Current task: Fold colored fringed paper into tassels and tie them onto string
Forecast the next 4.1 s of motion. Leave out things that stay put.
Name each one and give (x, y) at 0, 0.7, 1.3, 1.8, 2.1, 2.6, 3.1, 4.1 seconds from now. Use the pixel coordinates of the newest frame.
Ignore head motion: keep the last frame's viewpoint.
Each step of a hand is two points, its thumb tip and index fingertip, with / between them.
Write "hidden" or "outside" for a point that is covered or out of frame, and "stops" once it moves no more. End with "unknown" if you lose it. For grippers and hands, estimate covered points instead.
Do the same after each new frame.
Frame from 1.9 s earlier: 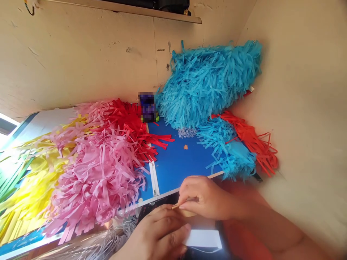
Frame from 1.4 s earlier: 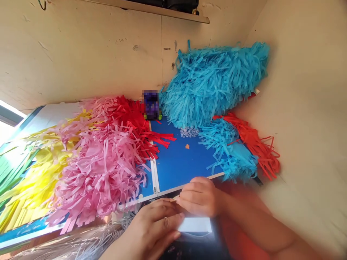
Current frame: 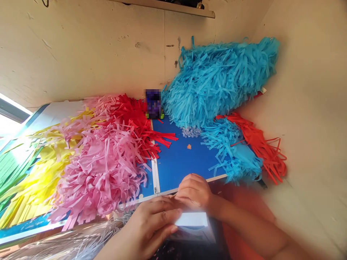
tan paper envelope: hidden hidden (172, 196) (173, 196) (176, 197) (234, 144) (249, 129) (249, 129)
clear packet with white header and printed card: (190, 234) (187, 229) (184, 233) (184, 230) (188, 232) (189, 232) (200, 240) (201, 244)
left hand: (175, 228)/(186, 216) (175, 226)/(186, 213) (171, 229)/(185, 218) (169, 224)/(182, 215) (173, 231)/(184, 217) (171, 223)/(180, 206) (185, 227)/(186, 210) (169, 229)/(183, 218)
right hand: (176, 196)/(176, 197) (178, 203)/(180, 199) (179, 208)/(178, 205) (180, 195)/(179, 197) (178, 202)/(175, 162) (251, 117)/(281, 96) (188, 221)/(198, 168) (242, 250)/(249, 173)

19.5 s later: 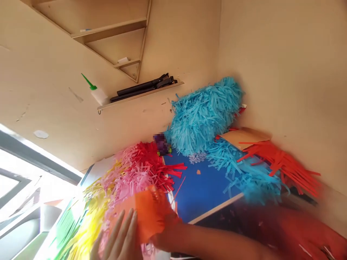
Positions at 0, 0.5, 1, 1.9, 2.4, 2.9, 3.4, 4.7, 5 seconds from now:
orange fringed paper sheet: (145, 214) (203, 195) (199, 193) (197, 195) (200, 192) (200, 191) (197, 191) (197, 188) (196, 188)
left hand: (141, 231)/(144, 209) (196, 203)/(203, 194) (185, 211)/(194, 205) (187, 192)/(188, 196) (190, 191)/(193, 192) (195, 200)/(198, 197) (187, 195)/(191, 197) (191, 192)/(193, 193) (192, 190)/(193, 192)

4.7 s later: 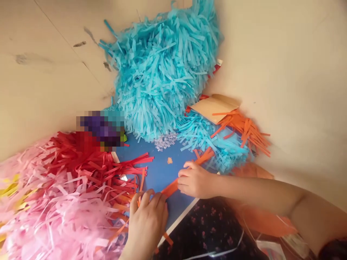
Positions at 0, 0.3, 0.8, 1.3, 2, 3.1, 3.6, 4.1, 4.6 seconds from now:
left hand: (163, 201)/(166, 198) (164, 196)/(165, 196) (157, 205)/(160, 205) (156, 202)/(157, 205) (158, 201)/(166, 199) (161, 195)/(165, 196) (155, 200)/(156, 201) (157, 198)/(167, 190) (165, 193)/(169, 191)
right hand: (182, 186)/(184, 187) (176, 181)/(180, 183) (179, 180)/(182, 181) (179, 179)/(184, 180) (174, 185)/(179, 189) (168, 191)/(173, 190) (178, 181)/(181, 181) (177, 179)/(182, 179) (169, 189)/(173, 189)

